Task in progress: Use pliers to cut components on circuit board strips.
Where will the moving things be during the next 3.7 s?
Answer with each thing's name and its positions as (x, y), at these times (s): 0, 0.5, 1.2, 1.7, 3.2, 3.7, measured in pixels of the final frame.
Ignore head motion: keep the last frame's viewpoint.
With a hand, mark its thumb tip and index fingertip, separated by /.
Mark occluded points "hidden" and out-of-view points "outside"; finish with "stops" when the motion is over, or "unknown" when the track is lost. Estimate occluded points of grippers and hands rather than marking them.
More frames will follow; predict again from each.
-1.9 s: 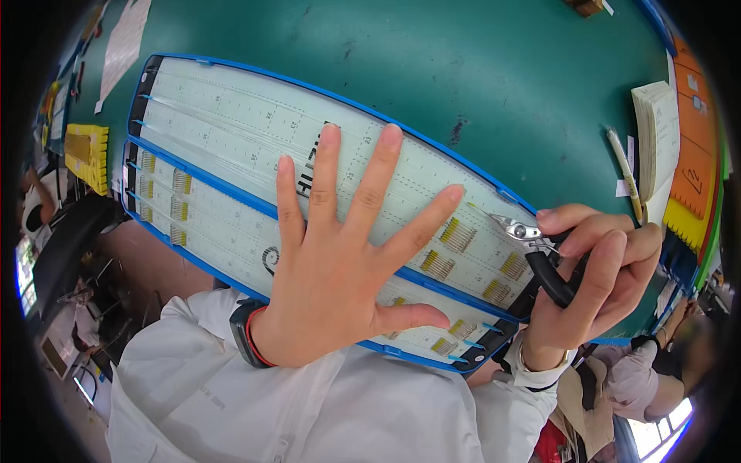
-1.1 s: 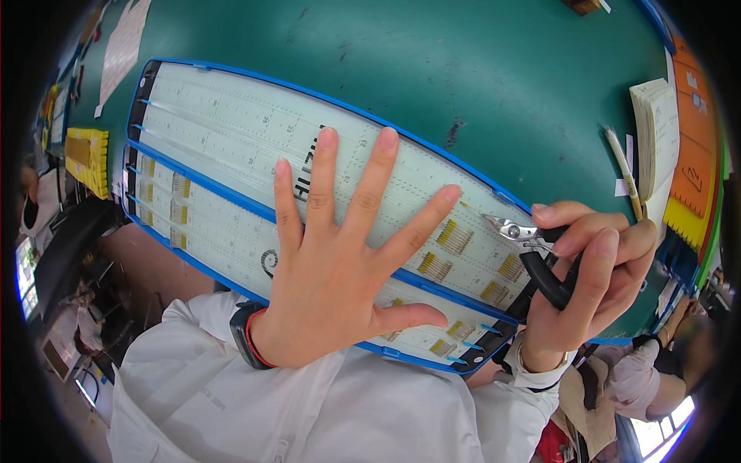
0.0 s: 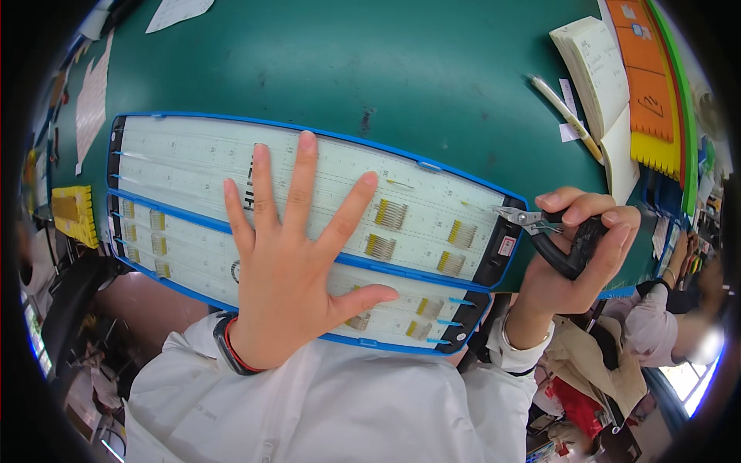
black-handled pliers: (546, 230) (503, 204) (469, 195) (469, 200) (471, 204) (561, 226)
left hand: (399, 293)/(360, 180) (404, 295)/(375, 188) unknown
right hand: (628, 232)/(601, 220) (544, 208)/(590, 204) (528, 193)/(550, 174) (522, 178)/(547, 183) (519, 175)/(550, 193) (644, 243)/(620, 223)

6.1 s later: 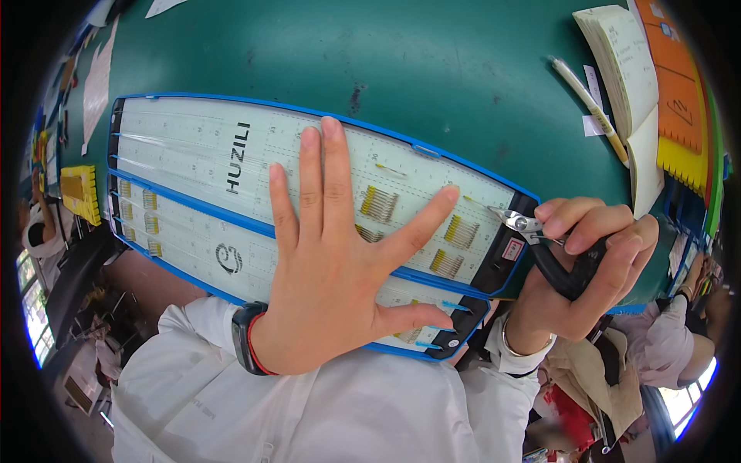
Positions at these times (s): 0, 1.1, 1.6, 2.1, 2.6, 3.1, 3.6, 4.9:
black-handled pliers: (543, 236) (543, 243) (546, 239) (562, 250) (570, 254) (566, 242) (526, 239) (542, 236)
right hand: (649, 244)/(617, 240) (641, 256)/(617, 247) (645, 263)/(617, 245) (657, 275)/(627, 252) (659, 282)/(636, 263) (654, 272)/(633, 248) (618, 250)/(600, 251) (639, 254)/(611, 241)

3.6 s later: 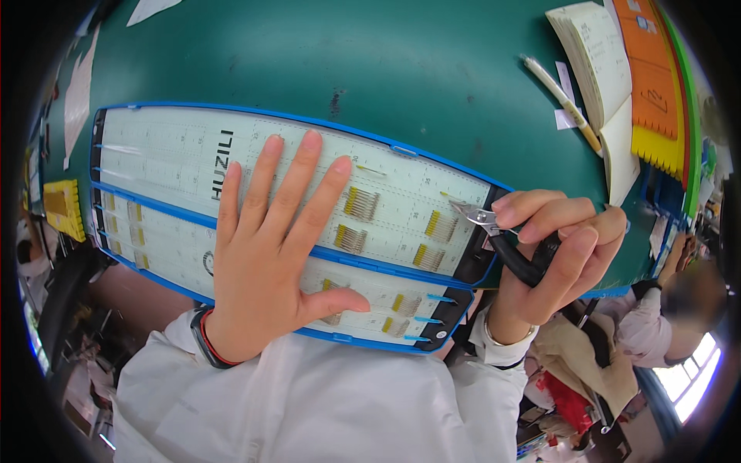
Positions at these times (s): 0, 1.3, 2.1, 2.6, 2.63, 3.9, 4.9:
black-handled pliers: (505, 229) (520, 226) (519, 228) (522, 232) (522, 232) (568, 229) (517, 229)
left hand: (376, 304)/(339, 171) (430, 312)/(413, 186) (432, 309)/(411, 187) unknown
right hand: (594, 234)/(578, 237) (615, 237)/(588, 226) (613, 243)/(589, 236) (619, 241)/(591, 235) (620, 241)/(591, 235) (640, 268)/(626, 240) (616, 239)/(588, 234)

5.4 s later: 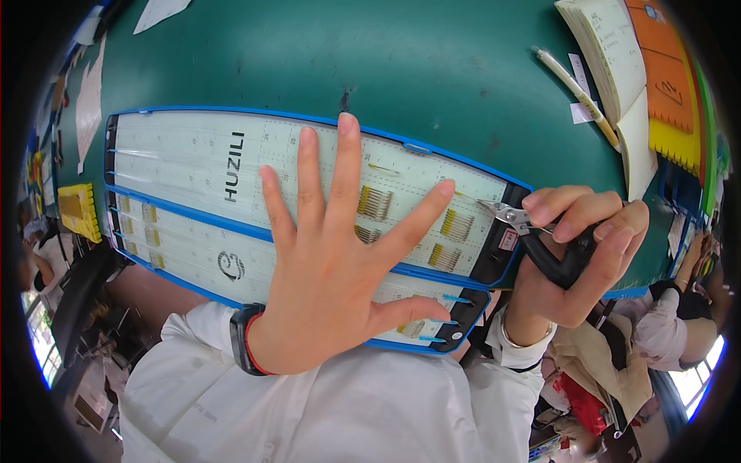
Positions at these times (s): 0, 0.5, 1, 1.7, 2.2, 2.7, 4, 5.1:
black-handled pliers: (534, 228) (475, 184) (487, 191) (483, 195) (483, 198) (477, 196) (573, 166) (573, 166)
left hand: (445, 313)/(430, 190) (384, 297)/(345, 157) (389, 304)/(367, 169) unknown
right hand: (630, 236)/(605, 233) (530, 221)/(567, 166) (557, 157)/(568, 173) (554, 148)/(567, 179) (551, 155)/(561, 181) (554, 155)/(550, 186) (609, 294)/(616, 290) (618, 284)/(618, 286)

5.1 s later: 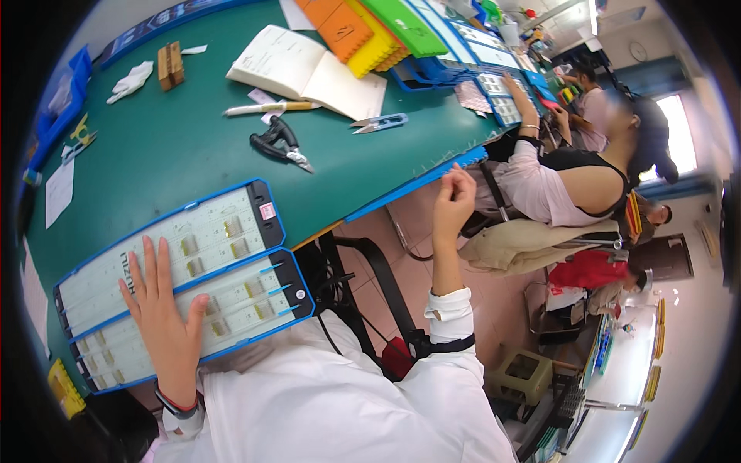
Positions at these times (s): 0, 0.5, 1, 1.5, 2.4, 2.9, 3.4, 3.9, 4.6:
small gold fishing hook with line: (455, 166) (361, 135) (196, 109) hidden hidden hidden hidden (136, 188) hidden
left hand: (203, 290)/(161, 243) (324, 415)/(339, 365) (100, 348)/(117, 353) (100, 341)/(113, 344) (77, 321)/(61, 310) (83, 319)/(61, 309) (97, 317)/(69, 294) (102, 309)/(68, 290) (203, 281)/(154, 231)
right hand: (446, 175)/(448, 175) (358, 451)/(310, 438) (228, 78)/(225, 82) (105, 300)/(90, 296) (61, 268)/(70, 262) (63, 274)/(70, 266) (107, 233)/(96, 231) (156, 171)/(156, 161) (211, 204)/(186, 196)

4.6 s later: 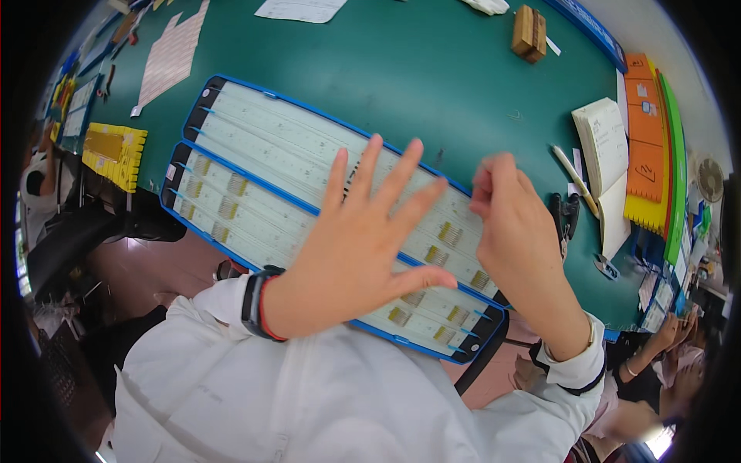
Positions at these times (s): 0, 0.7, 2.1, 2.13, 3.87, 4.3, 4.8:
black-handled pliers: (564, 222) hidden (503, 201) (500, 201) (491, 213) (595, 180) hidden
small gold fishing hook with line: hidden hidden (495, 112) (495, 112) (495, 112) (495, 112) (568, 125)
left hand: (434, 267)/(428, 171) (441, 245)/(441, 183) (433, 281)/(424, 193) (431, 285)/(422, 195) unknown
right hand: (492, 207)/(489, 184) (551, 212)/(579, 199) (581, 185)/(568, 186) (577, 184)/(560, 193) (569, 193)/(549, 209) (564, 156)/(579, 140) (563, 153)/(566, 149)

